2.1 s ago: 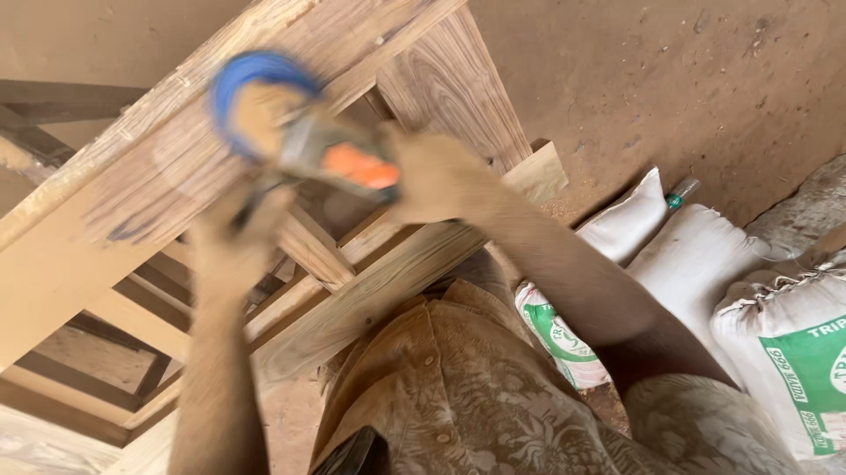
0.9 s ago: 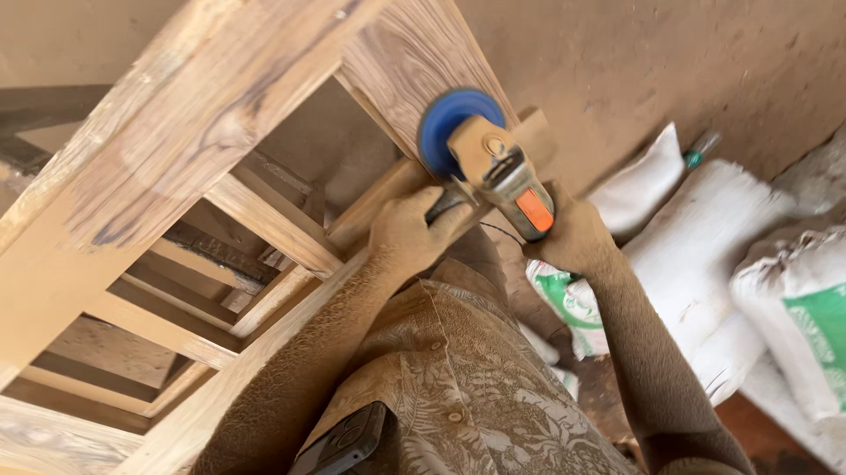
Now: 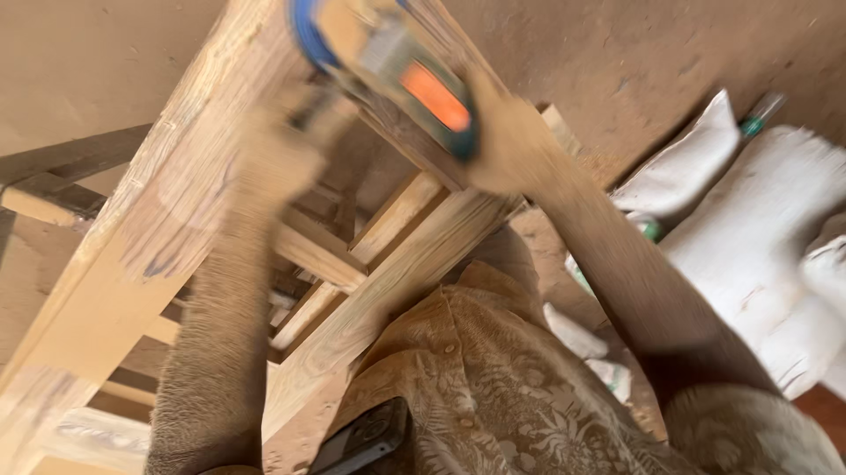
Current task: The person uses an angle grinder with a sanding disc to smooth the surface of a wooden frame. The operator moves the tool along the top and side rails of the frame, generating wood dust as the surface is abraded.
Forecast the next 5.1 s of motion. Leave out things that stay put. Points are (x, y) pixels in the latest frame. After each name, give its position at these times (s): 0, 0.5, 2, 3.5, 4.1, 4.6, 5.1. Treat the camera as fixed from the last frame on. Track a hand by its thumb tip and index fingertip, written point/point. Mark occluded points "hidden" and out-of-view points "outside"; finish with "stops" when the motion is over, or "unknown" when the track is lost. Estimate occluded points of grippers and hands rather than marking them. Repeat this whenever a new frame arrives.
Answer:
angle grinder with blue sanding disc: (390, 69) (518, 181) (500, 78) (331, 43) (39, 412) (124, 311) (290, 113)
left hand: (351, 103)/(345, 96) (489, 215)/(467, 204) (464, 116)/(452, 111) (270, 84)/(253, 70) (56, 446)/(66, 432) (130, 363)/(139, 344) (259, 184)/(265, 181)
right hand: (463, 144)/(459, 71) (552, 264)/(564, 203) (543, 183)/(561, 113) (409, 150)/(406, 51) (156, 415)/(110, 370) (233, 341)/(198, 281) (399, 183)/(377, 93)

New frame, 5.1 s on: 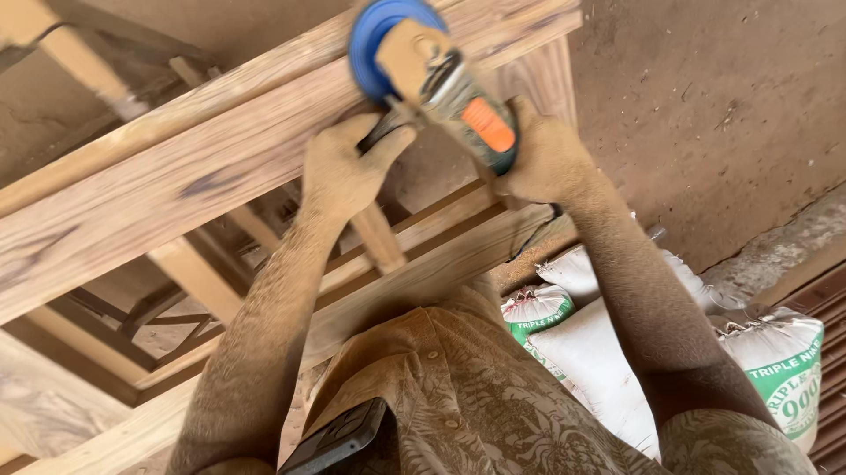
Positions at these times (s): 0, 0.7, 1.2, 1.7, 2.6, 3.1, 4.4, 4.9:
angle grinder with blue sanding disc: (447, 90) (551, 94) outside (18, 354) (348, 181) (549, 118) (0, 360) (280, 244)
left hand: (408, 137)/(396, 138) (518, 106)/(478, 111) outside (7, 410)/(18, 391) (316, 241)/(310, 227) (515, 152)/(491, 164) (8, 411)/(17, 396) (248, 307)/(250, 289)
right hand: (501, 184)/(511, 105) (547, 191)/(573, 129) (105, 361)/(68, 295) (155, 390)/(123, 317) (429, 256)/(426, 188) (571, 206)/(588, 137) (150, 387)/(120, 328) (368, 310)/(360, 242)

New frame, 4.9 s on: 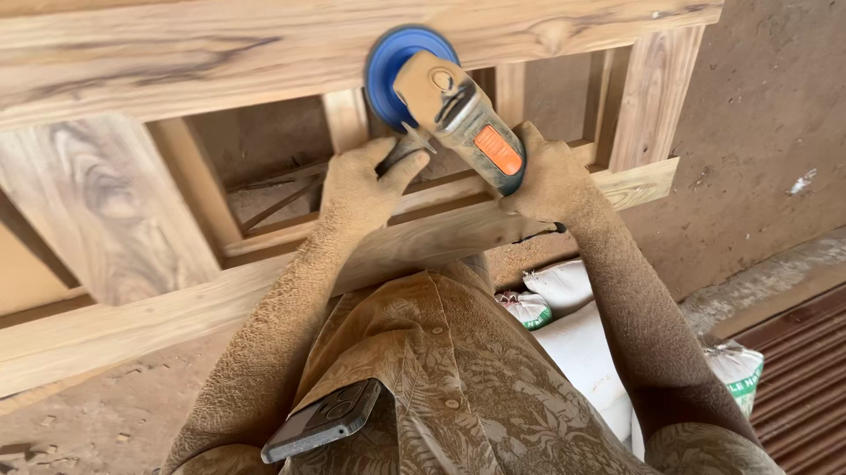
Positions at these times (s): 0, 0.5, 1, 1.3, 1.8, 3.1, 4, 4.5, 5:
angle grinder with blue sanding disc: (456, 115) (602, 88) (729, 90) (654, 71) (536, 165) (552, 154) (393, 260) (410, 136) (400, 275)
left hand: (426, 161)/(410, 154) (590, 117)/(563, 117) (716, 90)/(677, 93) (629, 79)/(597, 85) (515, 199)/(500, 190) (522, 183)/(503, 177) (368, 300)/(362, 273) (353, 157)/(338, 158) (374, 323)/(365, 295)
right hand: (507, 207)/(516, 140) (620, 182)/(638, 118) (684, 172)/(713, 124) (636, 159)/(658, 106) (556, 239)/(569, 188) (570, 230)/(584, 186) (436, 319)/(447, 264) (445, 202)/(458, 139) (446, 336)/(449, 286)

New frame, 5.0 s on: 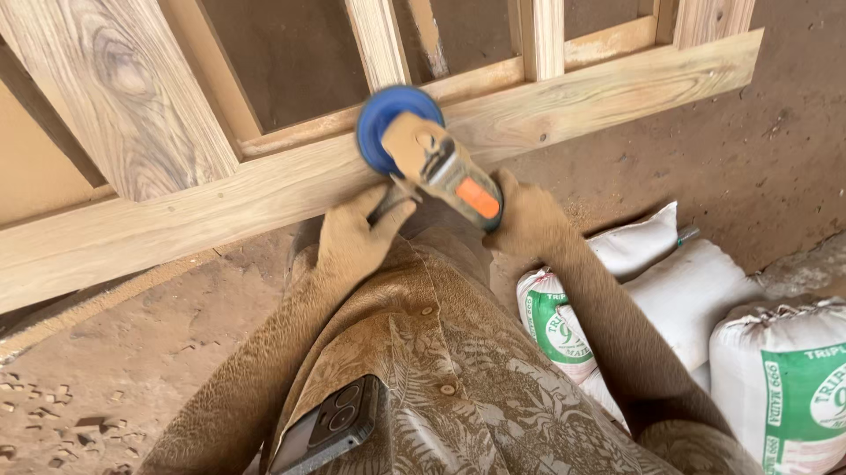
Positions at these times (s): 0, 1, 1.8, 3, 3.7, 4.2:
angle grinder with blue sanding disc: (439, 164) outside (285, 222) outside outside outside
left hand: (413, 206)/(401, 182) (366, 6)/(360, 10) (267, 273)/(262, 250) outside outside outside
right hand: (495, 241)/(496, 185) (477, 97)/(485, 39) (379, 272)/(368, 204) (554, 64)/outside (770, 27)/outside (654, 17)/outside

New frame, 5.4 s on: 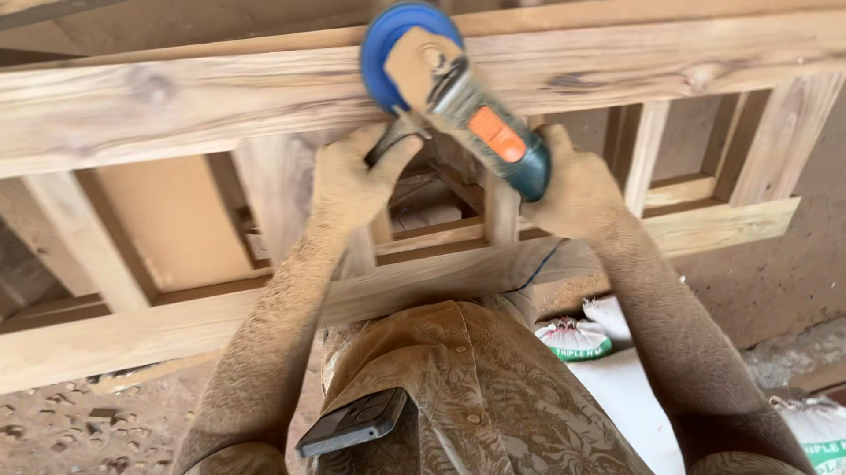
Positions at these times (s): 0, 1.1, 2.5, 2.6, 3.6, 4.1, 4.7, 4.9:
angle grinder with blue sanding disc: (453, 98) outside (699, 269) (631, 288) (11, 408) outside outside outside
left hand: (418, 147)/(406, 128) outside/(839, 78) (692, 285)/(662, 272) (618, 315)/(597, 295) outside outside outside outside
right hand: (529, 205)/(542, 132) (835, 181)/outside (658, 342)/(685, 307) (609, 357)/(637, 316) (152, 453)/(134, 386) outside outside outside

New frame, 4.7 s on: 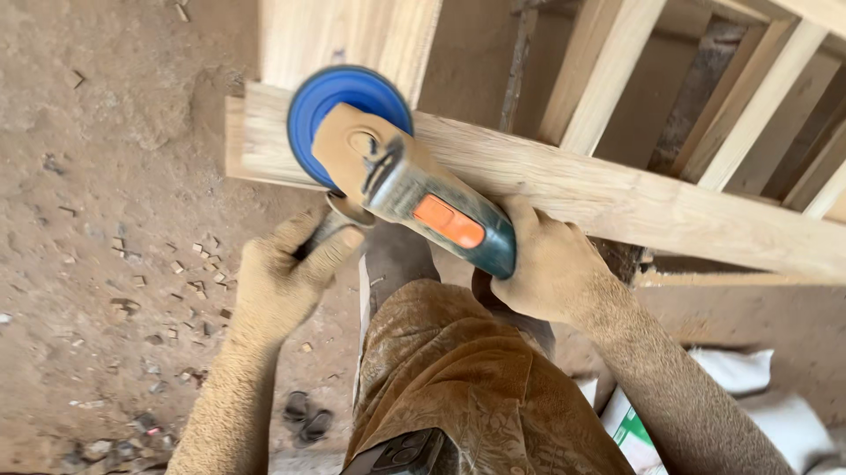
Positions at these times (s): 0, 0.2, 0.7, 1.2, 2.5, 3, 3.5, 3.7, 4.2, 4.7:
angle grinder with blue sanding disc: (399, 182) (443, 196) (581, 238) (702, 264) outside outside outside outside outside outside
left hand: (355, 240)/(344, 214) (402, 245)/(394, 213) (554, 273)/(549, 243) (698, 290)/(694, 262) outside outside outside outside outside outside
right hand: (504, 279)/(509, 201) (529, 297)/(541, 222) (603, 332)/(635, 274) (699, 353)/(721, 306) outside outside outside outside outside outside

